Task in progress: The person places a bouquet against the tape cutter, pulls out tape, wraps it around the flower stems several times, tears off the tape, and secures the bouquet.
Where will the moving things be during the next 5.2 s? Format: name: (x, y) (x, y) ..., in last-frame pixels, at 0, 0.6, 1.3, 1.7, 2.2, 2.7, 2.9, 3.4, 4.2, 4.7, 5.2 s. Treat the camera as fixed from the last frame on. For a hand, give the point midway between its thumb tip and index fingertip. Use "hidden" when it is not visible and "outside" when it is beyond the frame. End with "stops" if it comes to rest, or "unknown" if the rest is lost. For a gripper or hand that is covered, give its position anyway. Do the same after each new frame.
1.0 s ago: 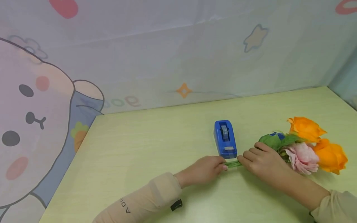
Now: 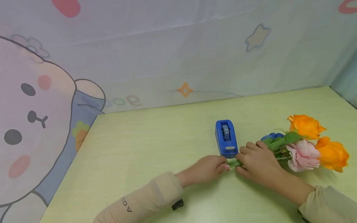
bouquet of artificial flowers: (283, 149) (284, 153) (285, 154) (285, 153) (287, 156) (285, 150) (284, 150) (285, 150) (288, 159) stops
right hand: (239, 160) (235, 164) (235, 164) (235, 162) (235, 161) (237, 167) (239, 169) (233, 163) (235, 161) stops

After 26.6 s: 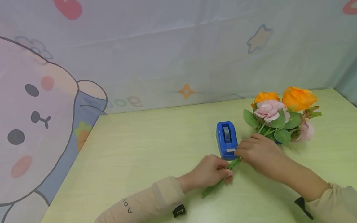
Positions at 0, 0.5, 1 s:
bouquet of artificial flowers: (265, 130) (241, 108) (222, 110)
left hand: (231, 170) (230, 154) (225, 153)
right hand: (239, 154) (233, 140) (223, 139)

